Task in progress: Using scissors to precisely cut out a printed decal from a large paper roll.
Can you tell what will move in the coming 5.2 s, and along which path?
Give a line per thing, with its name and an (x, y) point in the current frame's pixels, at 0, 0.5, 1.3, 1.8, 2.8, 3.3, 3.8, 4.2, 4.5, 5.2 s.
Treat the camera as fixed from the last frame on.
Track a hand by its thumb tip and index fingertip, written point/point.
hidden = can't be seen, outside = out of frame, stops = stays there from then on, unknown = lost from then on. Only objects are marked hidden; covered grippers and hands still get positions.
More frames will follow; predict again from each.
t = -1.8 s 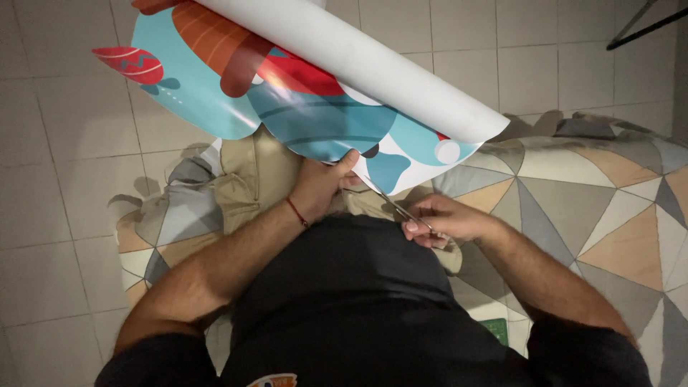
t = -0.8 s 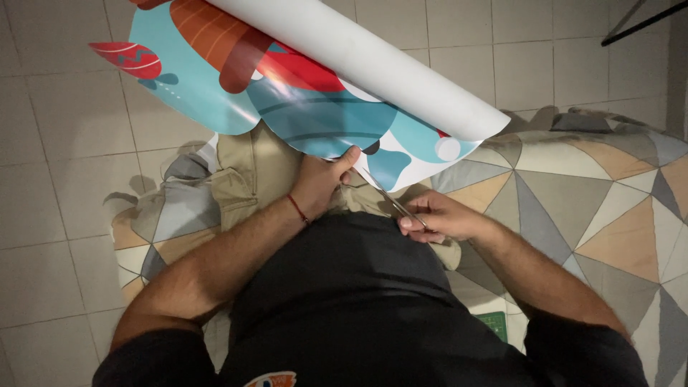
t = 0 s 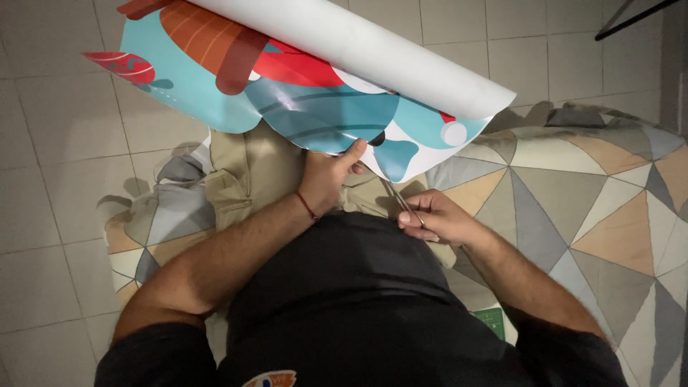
small metal scissors: (401, 200) (400, 198) (399, 193) (398, 191) (390, 177) (386, 174) (385, 172) (383, 172) (385, 176) (407, 170)
right hand: (396, 215)/(403, 228) (392, 212)/(399, 226) (391, 207)/(396, 220) (390, 206)/(394, 218) (386, 193)/(384, 206) (378, 186)/(381, 206) (375, 182)/(377, 203) (374, 185)/(381, 207) (378, 190)/(381, 208) (417, 196)/(420, 206)

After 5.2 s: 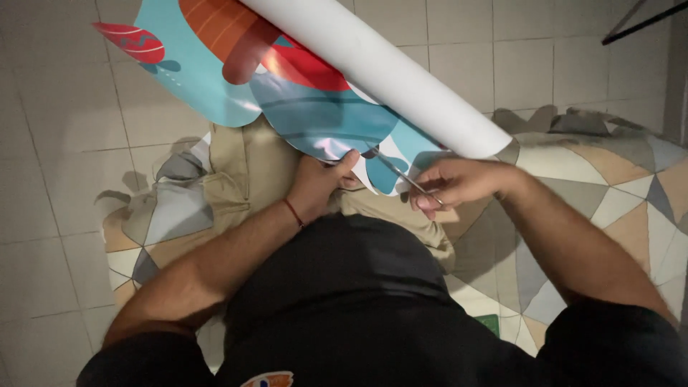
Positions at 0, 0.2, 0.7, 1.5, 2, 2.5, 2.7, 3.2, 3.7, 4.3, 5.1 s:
printed decal paper roll: (320, 70) (319, 70) (316, 69) (317, 70) (317, 72) (316, 73) (315, 72) (316, 71) (315, 72) (316, 72) (297, 64)
small metal scissors: (406, 178) (396, 182) (397, 175) (393, 181) (393, 180) (395, 184) (405, 195) (399, 174) (397, 172) (394, 175) (369, 60)
left hand: (357, 145)/(349, 156) (358, 147)/(352, 156) (356, 149)/(351, 164) (354, 148)/(348, 163) (360, 143)/(353, 163) (356, 148)/(351, 167) (353, 152)/(349, 169) (355, 151)/(349, 157) (355, 153)/(351, 163) (354, 152)/(352, 164) (356, 159)/(361, 161)
right hand: (416, 205)/(419, 214) (411, 190)/(414, 215) (415, 188)/(414, 210) (408, 201)/(403, 211) (406, 204)/(403, 207) (403, 212)/(395, 210) (415, 225)/(419, 219) (413, 191)/(423, 199) (409, 192)/(427, 192) (401, 196)/(422, 195) (367, 111)/(394, 61)

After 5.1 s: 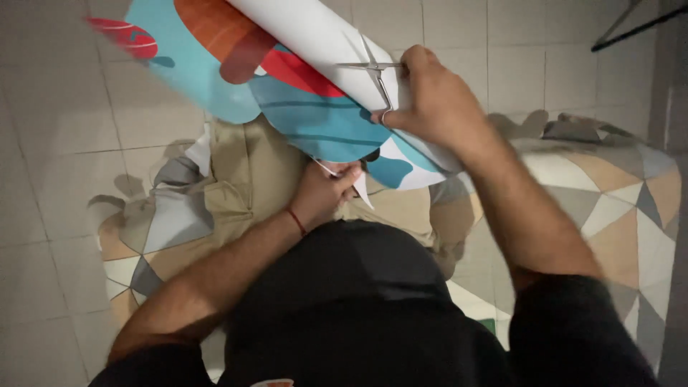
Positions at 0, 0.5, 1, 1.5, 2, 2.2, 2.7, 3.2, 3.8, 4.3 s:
printed decal paper roll: (306, 75) (315, 67) (322, 60) (321, 57) (260, 87) (295, 123) (323, 97) (326, 89) (325, 71) (324, 73)
small metal scissors: (378, 73) (415, 68) (420, 77) (415, 78) (399, 107) (397, 112) (468, 164) (452, 120) (438, 111) (439, 105)
small white paper scrap: (361, 188) (377, 216) (403, 264) (457, 363) (348, 127) hidden hidden hidden hidden hidden
left hand: (360, 168)/(364, 170) (338, 152)/(342, 149) (430, 292)/(442, 281) (429, 219)/(430, 208) (398, 166)/(376, 137) (294, 146)/(293, 71) (305, 108)/(303, 53) (301, 135)/(268, 76) (275, 133)/(247, 59) (276, 133)/(246, 59)
right hand: (375, 124)/(403, 75) (401, 115)/(429, 77) (406, 126)/(432, 87) (401, 125)/(426, 83) (408, 145)/(411, 97) (406, 145)/(405, 96) (436, 167)/(453, 154) (426, 149)/(414, 140) (404, 137)/(405, 118) (407, 131)/(402, 115)

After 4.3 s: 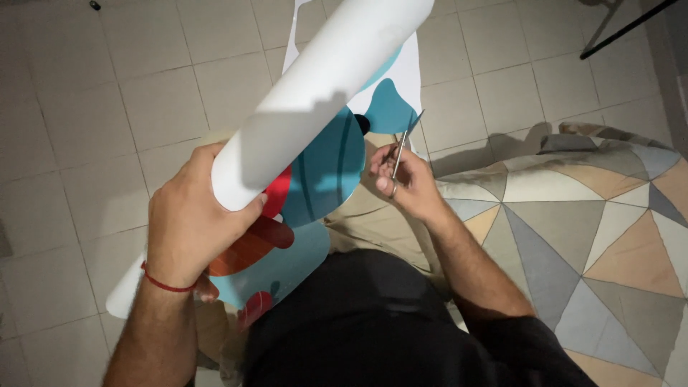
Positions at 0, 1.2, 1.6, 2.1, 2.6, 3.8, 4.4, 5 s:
printed decal paper roll: (292, 145) (293, 149) (298, 150) (302, 150) (304, 150) (311, 143) (298, 146) (264, 143)
small metal scissors: (401, 151) (407, 149) (411, 142) (412, 139) (414, 137) (424, 130) (421, 146) (410, 173)
left hand: (258, 200)/(228, 146) (260, 206)/(230, 155) (263, 209)/(232, 156) (267, 212)/(235, 159) (268, 217)/(237, 164) (274, 216)/(241, 161) (246, 212)/(223, 159) (205, 192)/(198, 129)
right hand: (376, 178)/(373, 163) (383, 183)/(376, 165) (386, 172)/(378, 160) (387, 166)/(382, 157) (388, 165)/(383, 158) (395, 163)/(392, 156) (396, 179)/(394, 173) (395, 211)/(400, 204)

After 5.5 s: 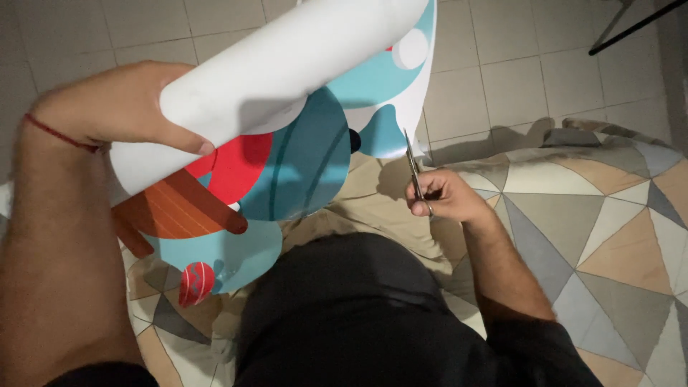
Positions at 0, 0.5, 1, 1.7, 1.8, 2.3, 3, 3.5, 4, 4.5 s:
printed decal paper roll: (263, 129) (271, 140) (272, 150) (280, 153) (279, 153) (284, 152) (285, 150) (278, 154) (268, 161) (273, 162)
small metal scissors: (414, 172) (411, 178) (407, 180) (406, 181) (404, 181) (405, 175) (405, 171) (403, 171) (401, 180) (399, 178)
left hand: (201, 154)/(220, 109) (216, 157)/(232, 124) (218, 166)/(238, 136) (226, 173)/(244, 144) (225, 174)/(244, 146) (224, 175)/(240, 146) (225, 175)/(245, 145) (219, 172)/(234, 147) (211, 173)/(232, 148) (214, 176)/(236, 151)
right hand: (412, 210)/(410, 203) (413, 212)/(411, 206) (413, 216)/(404, 210) (409, 213)/(397, 206) (406, 215)/(400, 210) (403, 209)/(398, 203) (394, 203)/(399, 201) (402, 204)/(399, 201) (405, 215)/(405, 207) (405, 214)/(400, 209)

